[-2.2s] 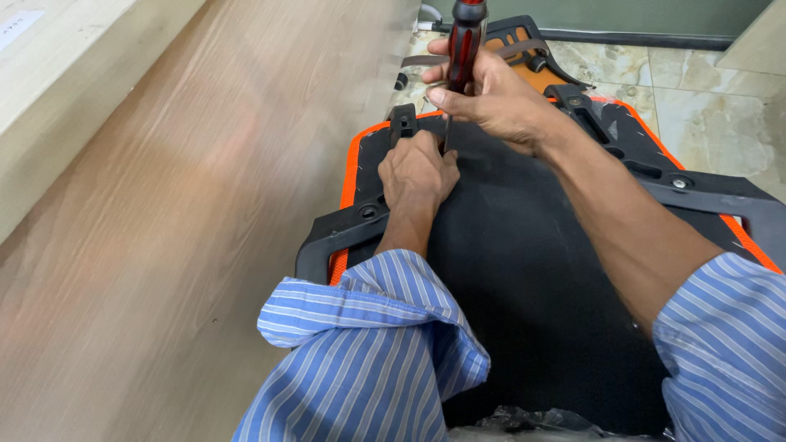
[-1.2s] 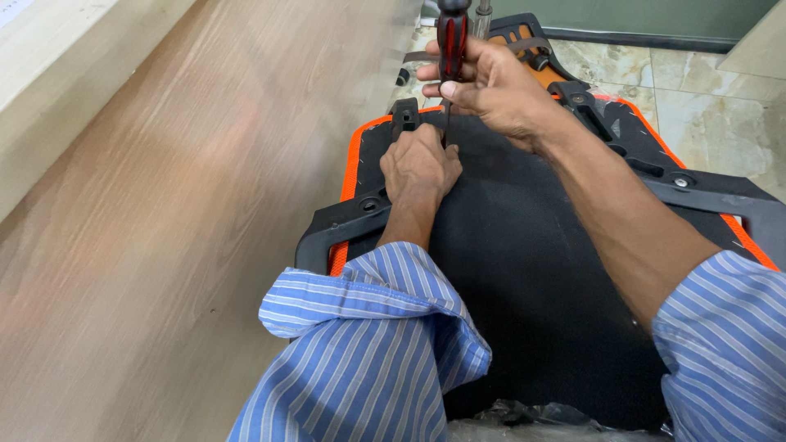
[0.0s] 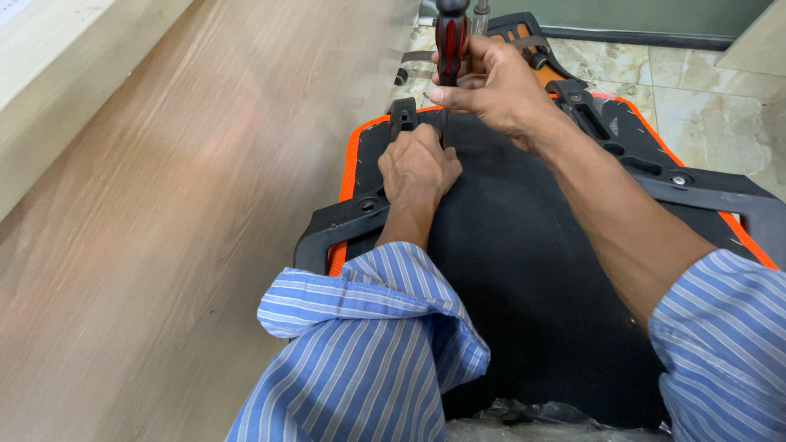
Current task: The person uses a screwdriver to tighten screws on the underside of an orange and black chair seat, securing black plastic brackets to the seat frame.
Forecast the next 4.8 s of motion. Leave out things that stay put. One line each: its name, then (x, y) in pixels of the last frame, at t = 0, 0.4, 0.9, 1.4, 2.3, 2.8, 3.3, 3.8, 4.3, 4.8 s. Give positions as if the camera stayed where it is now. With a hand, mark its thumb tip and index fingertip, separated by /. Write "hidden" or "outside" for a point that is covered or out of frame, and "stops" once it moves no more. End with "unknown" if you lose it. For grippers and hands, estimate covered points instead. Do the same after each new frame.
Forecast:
right hand: (435, 95)/(436, 64) (435, 95)/(432, 58) (436, 93)/(428, 52) (436, 93)/(424, 55) (434, 99)/(436, 54) (435, 91)/(432, 42) (441, 91)/(430, 40) (444, 93)/(449, 47) (436, 93)/(437, 37) (437, 95)/(433, 41)

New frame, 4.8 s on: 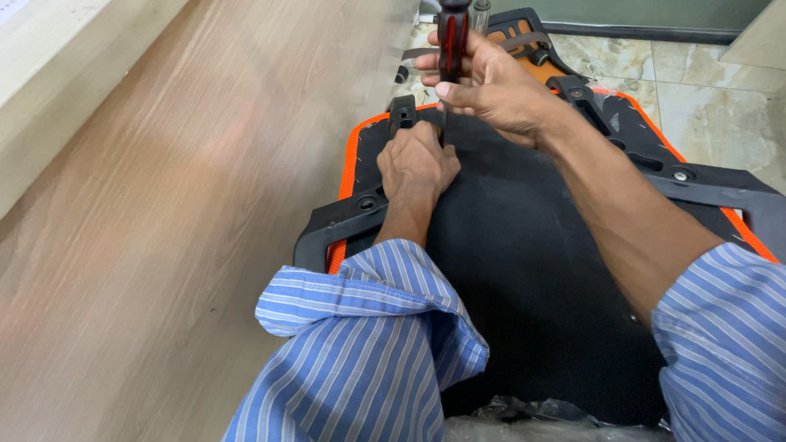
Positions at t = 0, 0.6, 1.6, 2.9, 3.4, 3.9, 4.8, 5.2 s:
red and black screwdriver: (450, 66) (450, 65) (452, 63) (451, 69) (452, 70) (456, 69) (432, 74) (449, 72)
right hand: (435, 93)/(431, 38) (440, 88)/(435, 47) (437, 86)/(432, 41) (438, 85)/(434, 36) (440, 94)/(446, 53) (433, 92)/(434, 33) (427, 102)/(413, 73) (438, 97)/(433, 67)

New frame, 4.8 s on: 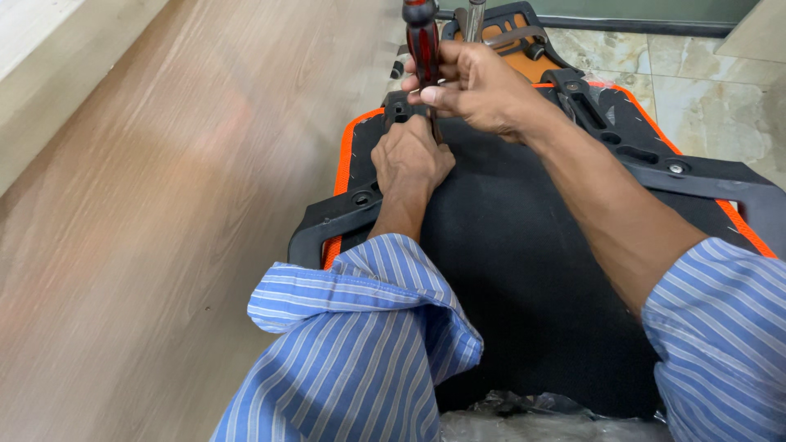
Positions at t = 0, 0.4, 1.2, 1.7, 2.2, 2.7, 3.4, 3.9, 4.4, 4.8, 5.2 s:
red and black screwdriver: (426, 69) (444, 67) (449, 64) (440, 69) (451, 66) (451, 63) (447, 65) (445, 68) (445, 70) (446, 69) (439, 69)
right hand: (421, 97)/(407, 68) (433, 92)/(427, 62) (435, 90)/(429, 60) (425, 105)/(426, 69) (430, 98)/(429, 63) (437, 81)/(430, 49) (435, 87)/(429, 48) (432, 90)/(422, 56) (431, 95)/(435, 61) (430, 97)/(436, 61) (426, 95)/(427, 60)

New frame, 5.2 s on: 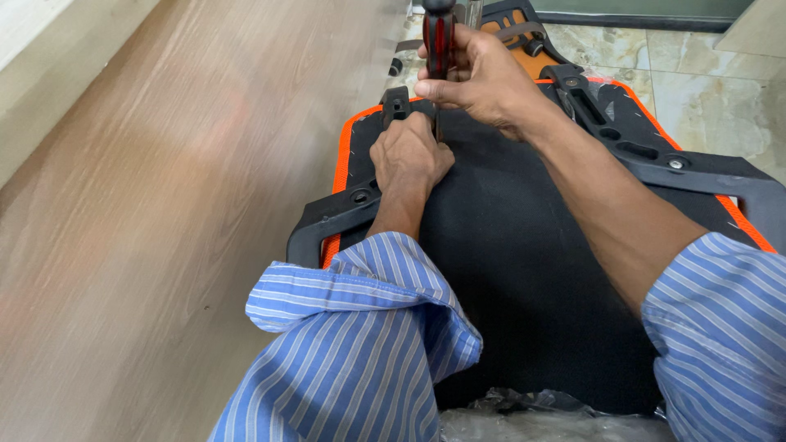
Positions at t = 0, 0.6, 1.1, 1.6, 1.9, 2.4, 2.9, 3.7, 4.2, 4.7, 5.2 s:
right hand: (423, 91)/(425, 55) (425, 81)/(415, 41) (423, 85)/(429, 48) (424, 74)/(429, 19) (424, 69)/(433, 21) (428, 69)/(421, 21) (422, 87)/(425, 48) (420, 91)/(426, 44) (423, 82)/(426, 27) (429, 75)/(424, 31) (426, 88)/(438, 45)

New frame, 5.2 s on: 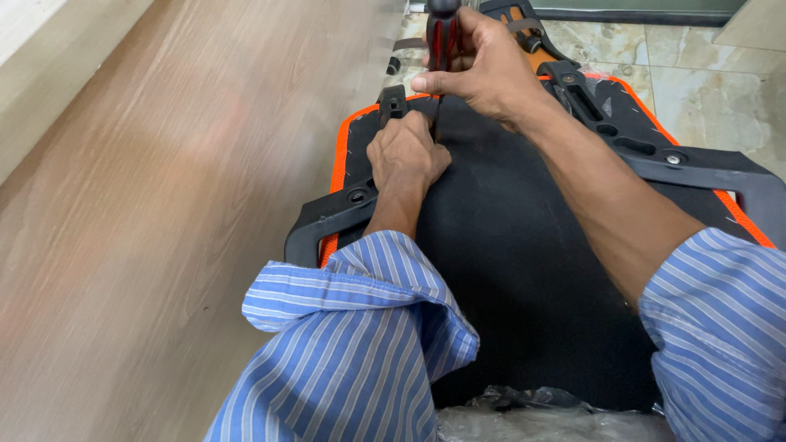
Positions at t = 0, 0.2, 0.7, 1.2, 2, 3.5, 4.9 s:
left hand: (429, 153)/(425, 136) (428, 150)/(425, 133) (430, 147)/(427, 137) (433, 150)/(427, 140) (435, 148)/(427, 136) (442, 141)/(432, 143) (439, 147)/(437, 137)
right hand: (421, 87)/(433, 43) (426, 87)/(424, 23) (426, 82)/(418, 41) (419, 80)/(423, 30) (419, 76)/(423, 23) (431, 55)/(415, 14) (432, 66)/(452, 3)

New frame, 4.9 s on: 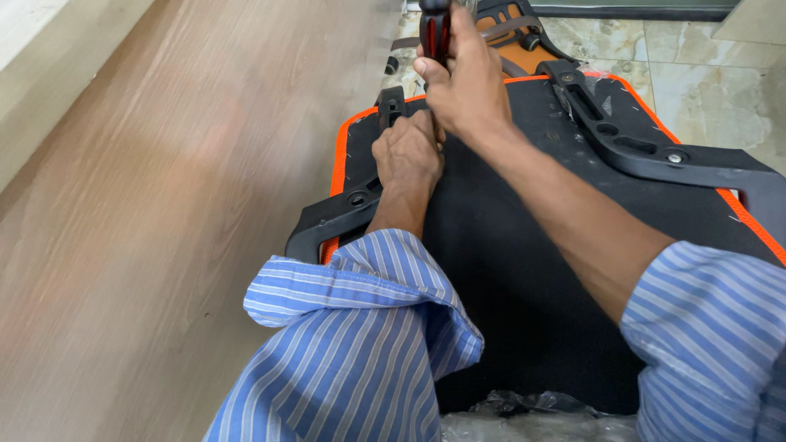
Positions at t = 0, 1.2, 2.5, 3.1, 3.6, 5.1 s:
red and black screwdriver: (435, 52) (466, 46) (652, 66) (649, 77) (642, 56) outside
small black screw: hidden hidden hidden (553, 97) (584, 93) (583, 85)
small black screw: hidden hidden (516, 137) (539, 140) hidden hidden
left hand: (433, 146)/(432, 136) (436, 148)/(429, 139) (528, 127)/(527, 93) (545, 84)/(547, 80) (574, 97)/(570, 82) (592, 93)/(583, 79)
right hand: (424, 66)/(443, 2) (450, 49)/(457, 14) (681, 42)/(693, 59) (694, 43)/(701, 72) (672, 35)/(672, 31) outside

